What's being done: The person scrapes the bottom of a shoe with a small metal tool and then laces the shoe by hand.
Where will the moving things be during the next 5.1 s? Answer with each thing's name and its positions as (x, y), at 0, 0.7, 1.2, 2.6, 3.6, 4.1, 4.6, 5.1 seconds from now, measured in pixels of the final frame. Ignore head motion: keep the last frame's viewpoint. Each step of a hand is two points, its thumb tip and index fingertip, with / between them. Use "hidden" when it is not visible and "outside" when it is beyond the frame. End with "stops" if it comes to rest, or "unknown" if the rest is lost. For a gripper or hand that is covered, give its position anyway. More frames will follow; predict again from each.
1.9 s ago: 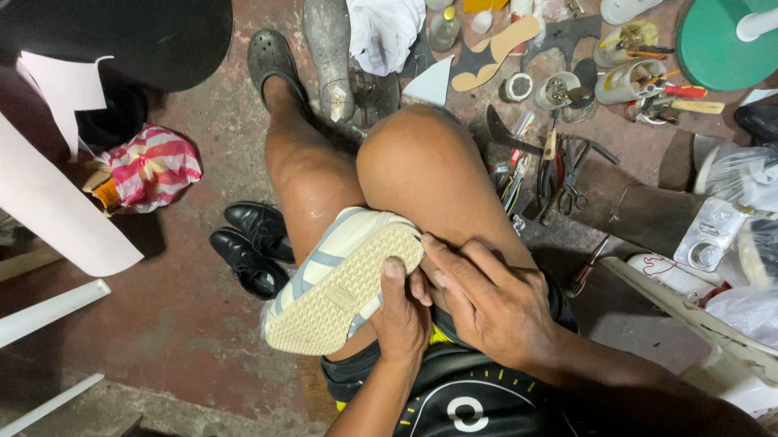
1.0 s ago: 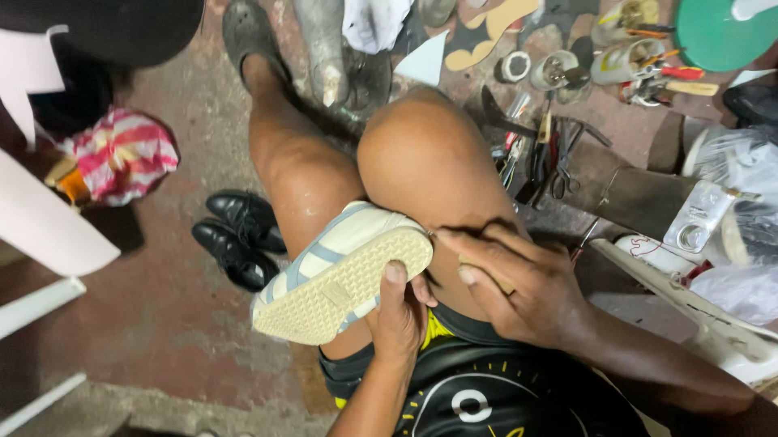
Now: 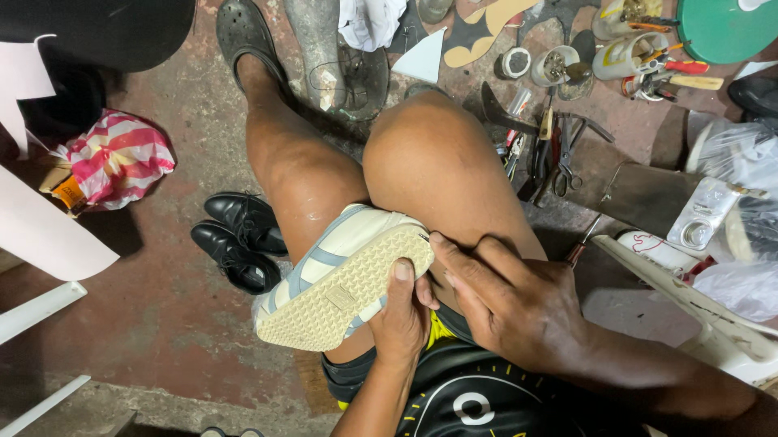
small wooden-handled metal tool: (452, 265) (465, 271) (458, 267) (464, 276) (491, 264) (456, 276) (458, 274) (486, 266)
left hand: (401, 266)/(411, 248) (400, 265)/(409, 245) (404, 264)/(413, 243) (395, 265)/(407, 246) (391, 282)/(404, 258) (398, 267)/(413, 252) (415, 277)/(420, 260) (414, 273)/(423, 258)
right hand: (455, 279)/(439, 240) (465, 278)/(441, 243) (462, 281)/(444, 244) (469, 284)/(446, 249) (478, 267)/(454, 231) (462, 289)/(439, 249) (473, 289)/(436, 255) (475, 271)/(437, 246)

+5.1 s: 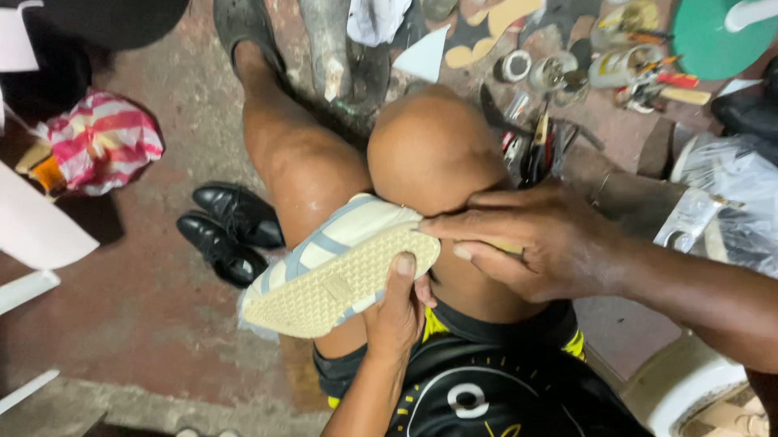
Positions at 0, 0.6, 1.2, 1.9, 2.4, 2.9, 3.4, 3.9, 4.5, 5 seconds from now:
small wooden-handled metal tool: (480, 244) (453, 265) (444, 263) (438, 255) (461, 265) (444, 258) (444, 248) (501, 234) (451, 260) (435, 252)
left hand: (406, 256)/(415, 243) (389, 249)/(406, 235) (391, 253)/(414, 246) (392, 247)/(414, 236) (390, 250)/(409, 240) (391, 248)/(414, 250) (390, 250)/(405, 234) (389, 248)/(407, 235) (380, 252)/(408, 241) (386, 247)/(405, 233)
right hand: (468, 250)/(433, 223) (460, 273)/(439, 236) (447, 278)/(437, 234) (444, 264)/(427, 224) (461, 270)/(446, 225) (451, 265)/(432, 226) (442, 267)/(427, 224) (489, 240)/(463, 206) (456, 275)/(439, 228) (435, 262)/(418, 221)

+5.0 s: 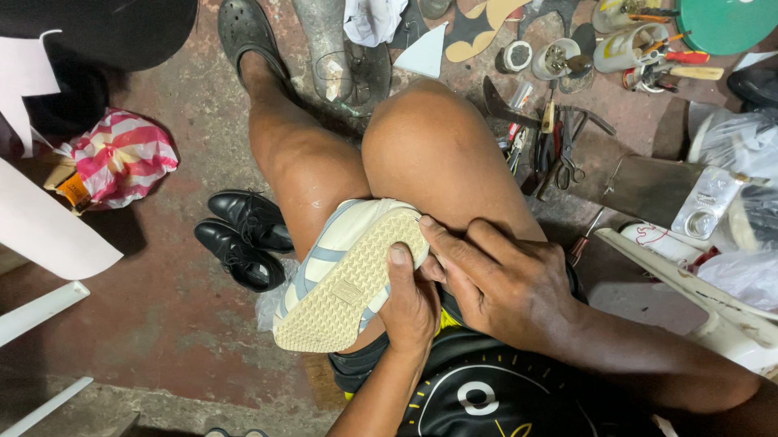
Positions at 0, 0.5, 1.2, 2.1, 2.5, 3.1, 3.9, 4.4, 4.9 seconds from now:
cream sneaker with blue stripes: (346, 276) (343, 271) (347, 267) (354, 270) (348, 263) (357, 264) (372, 264) (370, 301) (423, 266)
small wooden-handled metal tool: (446, 252) (489, 235) (473, 266) (457, 248) (495, 260) (463, 255) (496, 224) (419, 257) (495, 235)
left hand: (397, 249)/(416, 234) (391, 255)/(402, 238) (406, 260)/(415, 244) (416, 264)/(428, 251) (409, 261)/(423, 243) (427, 258)/(427, 238) (455, 273)/(450, 256) (475, 324)/(453, 275) (489, 345)/(479, 299)
right hand: (447, 263)/(428, 223) (474, 238)/(451, 200) (481, 274)/(450, 239) (464, 256)/(426, 234) (485, 267)/(450, 235) (470, 256)/(430, 231) (490, 239)/(472, 221) (399, 295)/(390, 253) (461, 261)/(473, 226)

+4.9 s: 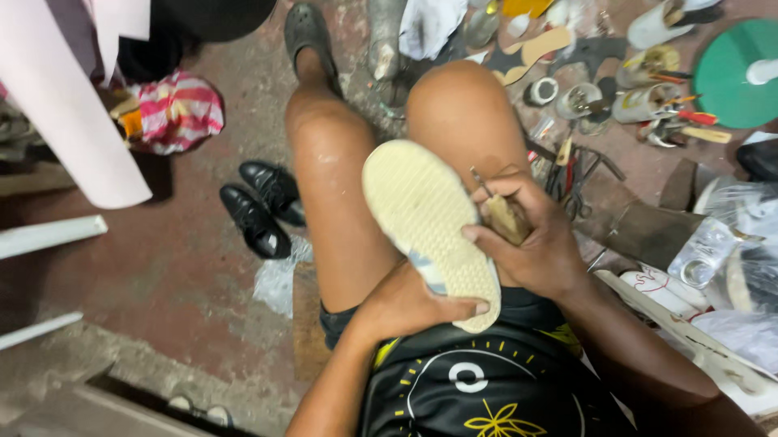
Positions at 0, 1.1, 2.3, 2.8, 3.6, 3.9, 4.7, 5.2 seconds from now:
cream sneaker with blue stripes: (430, 233) (446, 223) (430, 220) (427, 222) stops
small wooden-handled metal tool: (500, 210) (517, 200) (505, 231) (494, 224) (505, 219) (501, 231) (481, 222) (497, 229)
left hand: (478, 314)/(475, 277) (414, 177)/(426, 166) (434, 197)/(420, 177) (437, 202)/(420, 180) (426, 197)/(418, 179) (426, 197)/(416, 177) (429, 203)/(419, 183) (430, 204)/(420, 185)
right hand: (466, 232)/(482, 199) (482, 228)/(493, 187) (493, 231)/(482, 197) (488, 227)/(480, 190) (495, 218)/(484, 187) (490, 229)/(479, 196) (472, 222)/(462, 186) (486, 228)/(479, 195)

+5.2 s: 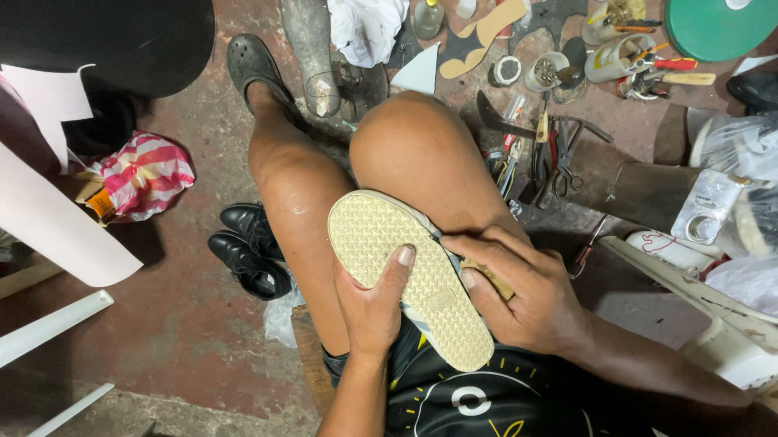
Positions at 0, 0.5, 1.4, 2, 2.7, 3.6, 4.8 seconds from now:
left hand: (408, 251)/(394, 230) (402, 251)/(386, 228) (423, 276)/(387, 241) (424, 275)/(394, 239) (405, 260)/(393, 236) (410, 257)/(388, 232) (415, 265)/(394, 240)
right hand: (469, 270)/(454, 239) (469, 280)/(449, 247) (449, 265)/(465, 241) (458, 266)/(457, 234) (481, 276)/(469, 243) (476, 286)/(460, 247) (474, 287)/(457, 254)

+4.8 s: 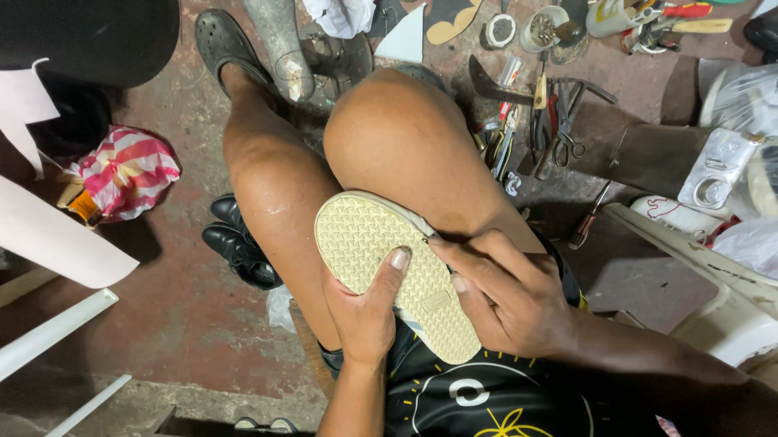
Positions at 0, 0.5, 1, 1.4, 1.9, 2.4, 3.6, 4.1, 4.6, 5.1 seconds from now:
small wooden-handled metal tool: (462, 272) (457, 269) (447, 264) (437, 258) (450, 257) (448, 265) (437, 259) (426, 253) (436, 256) (434, 243)
left hand: (400, 254)/(378, 228) (407, 253)/(383, 227) (407, 252)/(384, 229) (400, 244)/(381, 223) (394, 246)/(375, 222) (406, 252)/(381, 226) (403, 250)/(387, 230) (393, 238)/(380, 215) (395, 239)/(377, 216) (399, 242)/(382, 216)
right hand: (461, 275)/(440, 243) (468, 275)/(441, 241) (457, 267)/(428, 233) (446, 260)/(416, 226) (453, 257)/(431, 228) (457, 271)/(430, 234) (449, 264)/(419, 230) (432, 254)/(401, 221) (448, 255)/(425, 228) (441, 243)/(412, 216)

